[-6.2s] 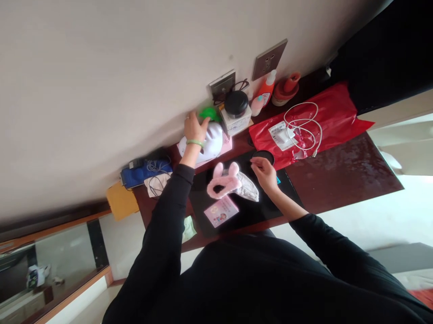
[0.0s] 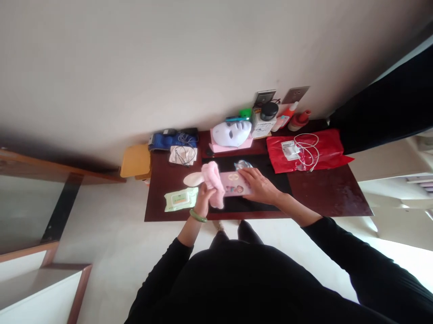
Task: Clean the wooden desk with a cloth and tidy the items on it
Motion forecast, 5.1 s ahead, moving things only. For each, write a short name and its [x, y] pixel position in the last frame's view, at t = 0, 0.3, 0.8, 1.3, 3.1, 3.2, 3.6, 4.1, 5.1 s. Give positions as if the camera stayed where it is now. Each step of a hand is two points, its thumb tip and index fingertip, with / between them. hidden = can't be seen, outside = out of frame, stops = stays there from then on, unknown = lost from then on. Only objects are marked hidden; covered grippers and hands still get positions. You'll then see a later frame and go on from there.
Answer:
pink bunny-ear headband: [212, 183] [234, 175] hidden hidden [290, 156] [296, 154] [310, 150] [310, 150] hidden
pink cartoon box: [233, 184] [252, 178] [272, 110] [267, 105] stops
blue and white cloth: [243, 166] [243, 166] [243, 166] [243, 166] [243, 166] [243, 166] [243, 166] [234, 170] [219, 173]
left hand: [215, 188]/[214, 184] [240, 177]/[236, 176] unknown
right hand: [243, 193]/[236, 170] [258, 187]/[255, 162] [276, 121]/[280, 94] [272, 111]/[273, 92] [286, 156]/[279, 157] unknown

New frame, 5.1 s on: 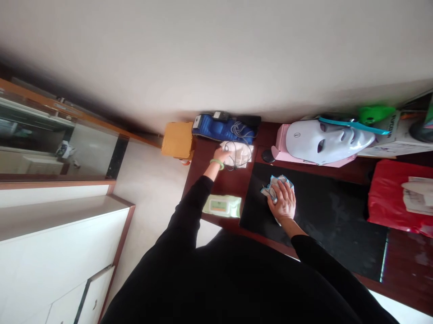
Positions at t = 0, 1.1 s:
white pad with black cord: [237, 154] [221, 125]
left hand: [234, 152]/[229, 151] [213, 117]/[204, 109]

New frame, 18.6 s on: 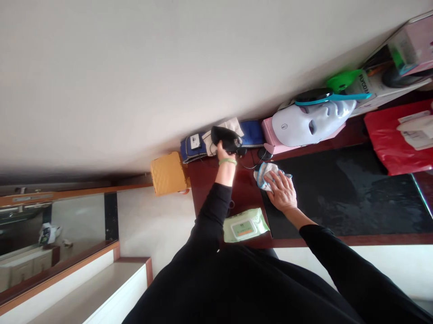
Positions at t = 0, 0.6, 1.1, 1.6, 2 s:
black fabric pouch: hidden [225, 140] [221, 128] stops

